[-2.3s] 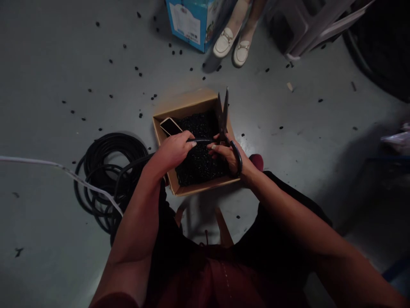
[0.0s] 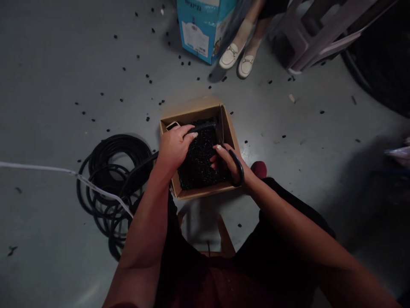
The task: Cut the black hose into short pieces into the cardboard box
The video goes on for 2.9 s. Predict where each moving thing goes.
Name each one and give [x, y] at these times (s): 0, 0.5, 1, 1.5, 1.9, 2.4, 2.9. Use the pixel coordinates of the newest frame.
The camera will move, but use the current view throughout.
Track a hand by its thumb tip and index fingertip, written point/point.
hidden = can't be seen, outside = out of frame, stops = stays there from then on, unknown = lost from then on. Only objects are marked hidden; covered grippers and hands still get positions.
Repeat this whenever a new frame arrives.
large black-handled scissors: [224, 150] [219, 150] [216, 151] [218, 151] [217, 152] [218, 155] [214, 164]
coiled black corrugated hose: [135, 171] [134, 165] [136, 166] [137, 167] [136, 167] [129, 174] [124, 170]
left hand: [193, 133]/[197, 129] [191, 133]/[193, 131] [194, 135]/[196, 132] [197, 137]/[198, 136] [198, 139]/[198, 139] [198, 142]/[197, 143] [195, 148]/[195, 149]
right hand: [216, 146]/[214, 151] [207, 158]/[211, 151] [206, 159]/[208, 153] [208, 157]/[209, 153] [210, 157]/[212, 160] [208, 160]/[213, 164] [206, 168]/[213, 171]

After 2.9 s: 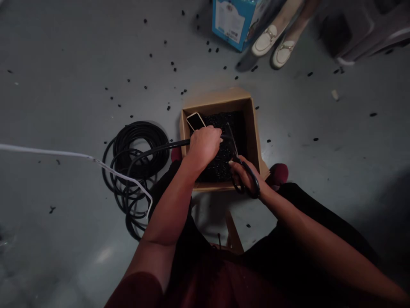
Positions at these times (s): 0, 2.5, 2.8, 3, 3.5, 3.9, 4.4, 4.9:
large black-handled scissors: [237, 158] [257, 139] [262, 138] [265, 136] [272, 130] [249, 143] stops
coiled black corrugated hose: [149, 153] [163, 160] [162, 163] [162, 161] [161, 151] [156, 156] [162, 155] [163, 155]
right hand: [227, 162]/[234, 166] [244, 146]/[248, 142] unknown

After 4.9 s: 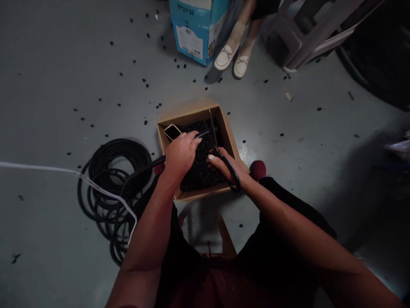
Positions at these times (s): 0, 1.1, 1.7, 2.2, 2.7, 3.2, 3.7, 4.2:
large black-handled scissors: [217, 151] [212, 160] [216, 156] [215, 152] [216, 148] [216, 156] [219, 149] [218, 150]
coiled black corrugated hose: [135, 175] [133, 174] [134, 177] [124, 183] [116, 196] [122, 198] [124, 201] [128, 194]
left hand: [198, 138]/[199, 135] [193, 147]/[191, 150] [192, 141]/[194, 140] [196, 139]/[198, 134] [188, 133]/[193, 127] [188, 135]/[191, 132] [191, 133]/[192, 130] [196, 136]/[198, 133]
right hand: [207, 156]/[209, 154] [205, 165]/[211, 169] [210, 155]/[210, 163] [210, 161]/[212, 152] [209, 153]/[209, 156] [209, 157]/[209, 163] [214, 155]/[210, 154] [213, 160]/[212, 153]

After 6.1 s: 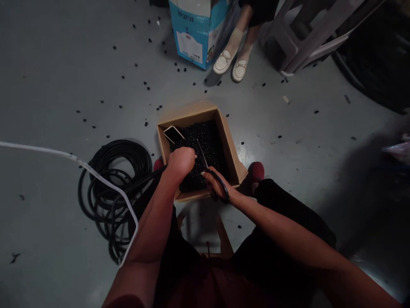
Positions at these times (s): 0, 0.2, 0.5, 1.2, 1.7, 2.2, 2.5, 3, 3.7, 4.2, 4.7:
large black-handled scissors: hidden [207, 171] [208, 171] [215, 152] [215, 154] [213, 155] [214, 154] [214, 154] [214, 157] [207, 176] [209, 179]
coiled black corrugated hose: [133, 184] [134, 178] [135, 174] [132, 181] [134, 180] [136, 180] [136, 179] [137, 179] [137, 179] [138, 187] [141, 167]
left hand: [194, 156]/[191, 158] [193, 156]/[191, 158] [194, 153]/[193, 155] [193, 140]/[196, 138] [196, 140]/[198, 139] [198, 141]/[200, 140] [197, 140]/[200, 139] [199, 141]/[201, 141] [200, 145]/[199, 147] [195, 163]/[195, 164] [200, 158]/[198, 156]

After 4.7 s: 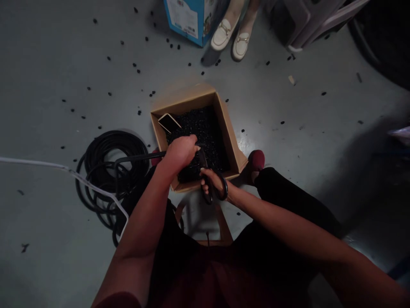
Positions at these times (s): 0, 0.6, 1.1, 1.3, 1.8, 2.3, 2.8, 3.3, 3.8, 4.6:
large black-handled scissors: [206, 169] [212, 146] [211, 146] [209, 148] [210, 148] [210, 147] [210, 147] [217, 146] [210, 155] [207, 160]
coiled black corrugated hose: [131, 159] [125, 175] [124, 171] [124, 171] [124, 172] [125, 172] [125, 171] [126, 172] [127, 176] [127, 150]
left hand: [196, 147]/[194, 145] [191, 130]/[197, 124] [191, 129]/[196, 124] [192, 130]/[197, 125] [190, 128]/[195, 124] [193, 131]/[195, 126] [194, 132]/[199, 129] [190, 135]/[185, 141] [187, 142]/[181, 144] [183, 143]/[180, 144]
right hand: [200, 168]/[200, 175] [203, 151]/[205, 154] [203, 156]/[203, 153] [200, 160]/[201, 155] [201, 158]/[202, 155] [201, 158]/[202, 155] [201, 157]/[203, 155] [210, 148]/[209, 155] [204, 156]/[205, 163] [201, 161]/[204, 169]

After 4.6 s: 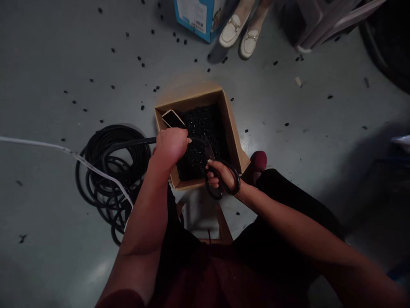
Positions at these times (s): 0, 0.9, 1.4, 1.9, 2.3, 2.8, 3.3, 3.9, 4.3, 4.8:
large black-handled scissors: [212, 158] [224, 149] [226, 139] [219, 146] [215, 151] [215, 150] [216, 149] [218, 148] [215, 151] [213, 157]
coiled black corrugated hose: [131, 145] [112, 169] [109, 174] [106, 156] [124, 143] [131, 141] [133, 141] [134, 142] [133, 146] [133, 148]
left hand: [189, 140]/[185, 142] [200, 146]/[199, 147] [211, 150]/[208, 155] [192, 133]/[191, 136] [187, 131]/[185, 133] [195, 132]/[192, 135] [198, 133]/[194, 137] [201, 136]/[196, 139] [199, 139]/[194, 142] [196, 144]/[191, 147]
right hand: [206, 159]/[208, 167] [216, 146]/[214, 153] [219, 146]/[219, 143] unknown

